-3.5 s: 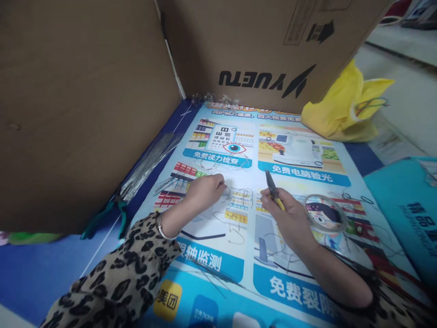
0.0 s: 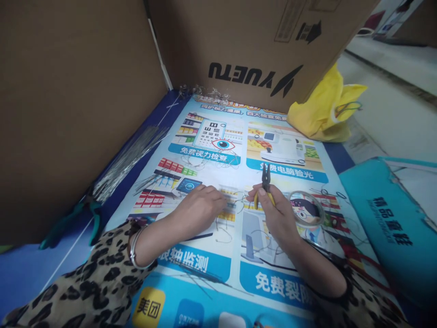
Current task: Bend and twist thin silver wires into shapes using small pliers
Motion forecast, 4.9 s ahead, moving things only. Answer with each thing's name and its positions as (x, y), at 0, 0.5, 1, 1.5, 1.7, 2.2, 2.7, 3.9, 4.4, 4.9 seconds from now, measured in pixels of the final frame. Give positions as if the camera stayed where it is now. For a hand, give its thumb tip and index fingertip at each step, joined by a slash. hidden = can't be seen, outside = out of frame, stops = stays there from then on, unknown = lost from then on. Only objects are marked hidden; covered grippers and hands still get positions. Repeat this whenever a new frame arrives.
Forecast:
small yellow-handled pliers: (266, 183) (267, 184) (265, 184) (269, 184) (269, 185) (265, 185) (260, 187) (256, 184) (258, 182) (251, 184)
left hand: (221, 208)/(222, 210) (217, 198)/(223, 198) (209, 193)/(222, 191) (198, 178)/(205, 175) (194, 170)/(199, 169) (196, 180)/(198, 182) (173, 178)/(177, 182) (179, 185)/(185, 186) (181, 175)/(183, 180) (192, 183)/(193, 185)
right hand: (260, 189)/(254, 189) (262, 189)/(255, 188) (260, 190)/(254, 188) (264, 189)/(257, 185) (260, 190)/(257, 185) (255, 191)/(254, 186) (250, 193)/(249, 188) (249, 192)/(249, 187) (251, 189)/(249, 183) (245, 194)/(250, 190)

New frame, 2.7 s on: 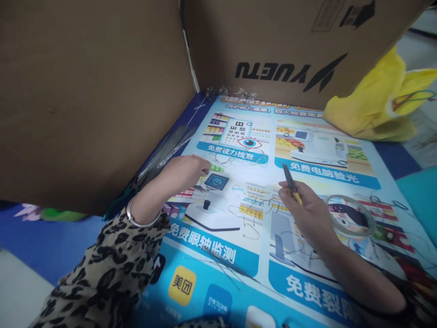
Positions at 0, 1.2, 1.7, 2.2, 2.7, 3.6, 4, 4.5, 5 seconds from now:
small yellow-handled pliers: (292, 185) (288, 183) (290, 180) (281, 183) (278, 185) (279, 185) (265, 187) stops
left hand: (204, 171)/(206, 175) (207, 179)/(212, 180) (210, 169)/(211, 174) (221, 177)/(221, 180) (233, 187)/(231, 188) (227, 185)/(237, 186) (229, 189)/(239, 190) (229, 189)/(238, 188) (234, 205)/(241, 199)
right hand: (280, 191)/(279, 186) (280, 189)/(279, 185) (283, 186)/(279, 181) (275, 192)/(279, 188) (272, 196)/(278, 188) (269, 194)/(276, 183) (255, 199)/(265, 186) (258, 196)/(266, 185) (261, 194)/(266, 185)

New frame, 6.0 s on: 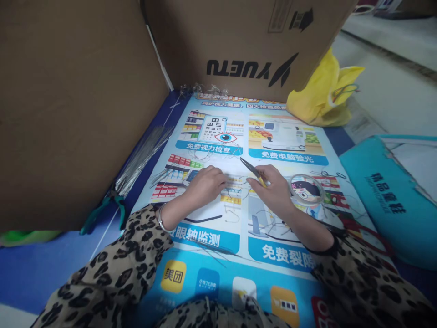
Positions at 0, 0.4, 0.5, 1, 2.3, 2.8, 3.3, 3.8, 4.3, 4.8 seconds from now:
small yellow-handled pliers: (255, 172) (256, 172) (255, 171) (259, 170) (265, 168) (264, 172) (248, 181) (252, 181) (251, 186) (268, 188)
left hand: (226, 184)/(225, 185) (222, 185)/(225, 184) (220, 186)/(226, 183) (212, 188)/(220, 190) (206, 228)/(198, 234) (228, 215)/(242, 204) (224, 201)/(230, 187) (236, 218)/(238, 191) (229, 205)/(229, 187) (214, 191)/(217, 191)
right hand: (250, 178)/(252, 172) (250, 178)/(252, 171) (250, 178)/(252, 172) (253, 176)/(255, 169) (259, 176)/(260, 168) (261, 178)/(260, 171) (250, 189)/(246, 180) (254, 186)/(250, 180) (253, 199)/(252, 185) (273, 201)/(267, 187)

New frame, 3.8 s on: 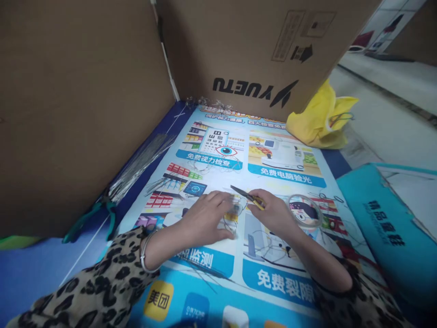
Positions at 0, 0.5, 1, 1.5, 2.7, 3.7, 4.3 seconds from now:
small yellow-handled pliers: (250, 198) (249, 204) (265, 207) (259, 201) (262, 197) (253, 175) (254, 176)
thin silver wire piece: hidden hidden hidden hidden (238, 196) (239, 186) (244, 188)
left hand: (231, 237)/(235, 208) (225, 222)/(226, 203) (211, 205)/(214, 206) (208, 196)/(207, 198) (229, 196)/(232, 194) (236, 183)/(233, 186) (247, 187)/(240, 189)
right hand: (251, 204)/(247, 197) (250, 217)/(249, 202) (270, 220)/(264, 205) (261, 207)/(261, 199) (262, 203)/(267, 200) (246, 183)/(246, 182) (247, 183)/(249, 185)

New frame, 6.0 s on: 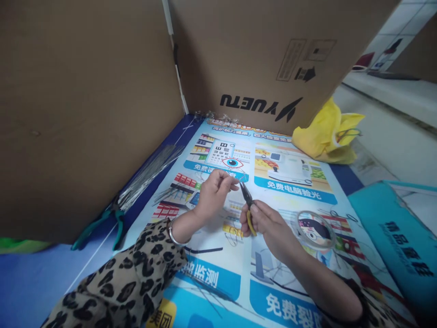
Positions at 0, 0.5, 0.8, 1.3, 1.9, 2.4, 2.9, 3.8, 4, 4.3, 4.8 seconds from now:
left hand: (232, 177)/(231, 181) (232, 179)/(231, 181) (234, 181)/(234, 183) (234, 180)/(234, 182) (235, 184)/(234, 185) (235, 187)/(238, 186) (237, 184)/(233, 181) (236, 189)/(235, 185) (235, 191)/(237, 186) (235, 191)/(239, 187) (238, 187)/(235, 184)
right hand: (251, 207)/(245, 214) (251, 208)/(243, 217) (253, 207)/(244, 216) (251, 207)/(244, 216) (250, 209)/(243, 217) (248, 208)/(244, 219) (247, 209)/(248, 220) (245, 209)/(246, 221) (245, 211)/(247, 224) (244, 211)/(249, 224) (245, 211)/(251, 222)

